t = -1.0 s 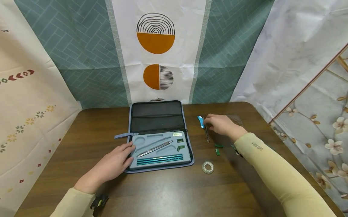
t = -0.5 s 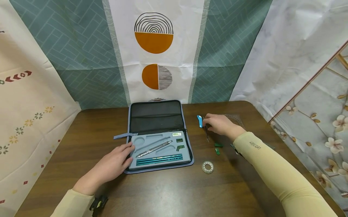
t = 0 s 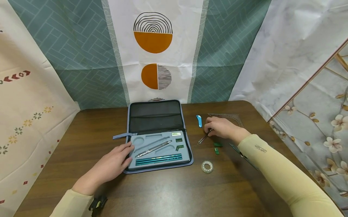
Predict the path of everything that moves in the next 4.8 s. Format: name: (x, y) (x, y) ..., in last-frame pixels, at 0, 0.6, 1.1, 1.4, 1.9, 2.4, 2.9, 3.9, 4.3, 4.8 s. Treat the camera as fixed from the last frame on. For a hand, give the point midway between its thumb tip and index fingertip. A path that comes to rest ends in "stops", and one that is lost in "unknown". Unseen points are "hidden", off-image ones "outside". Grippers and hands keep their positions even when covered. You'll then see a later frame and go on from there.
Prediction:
silver drawing compass: (205, 137) (206, 138) (206, 139) (206, 138) (199, 130) (181, 130) (162, 138) (148, 145) stops
right hand: (207, 135) (211, 136) (212, 137) (211, 137) (207, 129) (187, 130) (168, 136) (154, 142) (153, 143) (157, 141)

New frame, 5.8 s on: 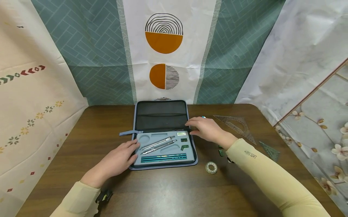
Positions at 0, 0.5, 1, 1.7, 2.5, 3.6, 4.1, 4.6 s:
small blue utility knife: (204, 118) (204, 118) (204, 118) (206, 123) (206, 124) stops
right hand: (187, 130) (200, 126) (206, 121) (205, 122) (203, 124) (206, 125) stops

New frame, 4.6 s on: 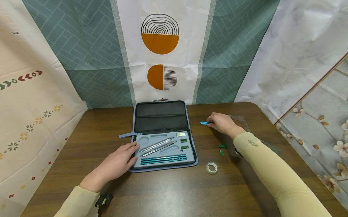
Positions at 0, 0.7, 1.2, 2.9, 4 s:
small blue utility knife: (207, 124) (205, 124) (195, 127) (167, 150) (167, 151)
right hand: (207, 125) (205, 125) (194, 129) (167, 150) (167, 151)

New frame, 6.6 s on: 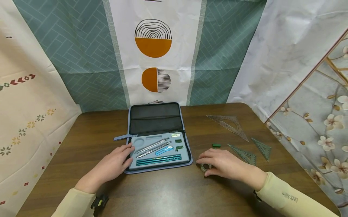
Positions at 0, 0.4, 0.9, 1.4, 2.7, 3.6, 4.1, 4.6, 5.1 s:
roll of clear tape: (206, 167) (206, 167) (207, 167) (206, 167) (175, 147) (152, 142) (143, 142) (138, 143) (138, 143)
right hand: (199, 170) (200, 171) (202, 172) (202, 170) (171, 150) (147, 144) (139, 144) (134, 145) (134, 145)

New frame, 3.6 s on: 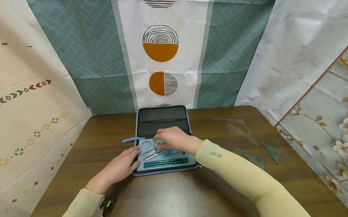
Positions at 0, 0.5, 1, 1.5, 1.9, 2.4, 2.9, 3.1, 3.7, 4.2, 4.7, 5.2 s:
roll of clear tape: (159, 144) (151, 144) (146, 145) stops
right hand: (154, 146) (146, 146) (141, 147) (141, 147) (141, 148) (144, 147) (163, 142) (173, 141) (197, 141) (209, 141) (221, 147) (222, 150)

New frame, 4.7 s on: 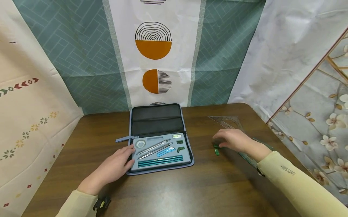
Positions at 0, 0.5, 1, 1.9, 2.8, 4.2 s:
small green pencil lead case: (217, 146) (217, 146) (218, 146) (213, 144) (183, 138) (159, 138)
right hand: (215, 144) (216, 148) (217, 149) (211, 145) (182, 140) (159, 139)

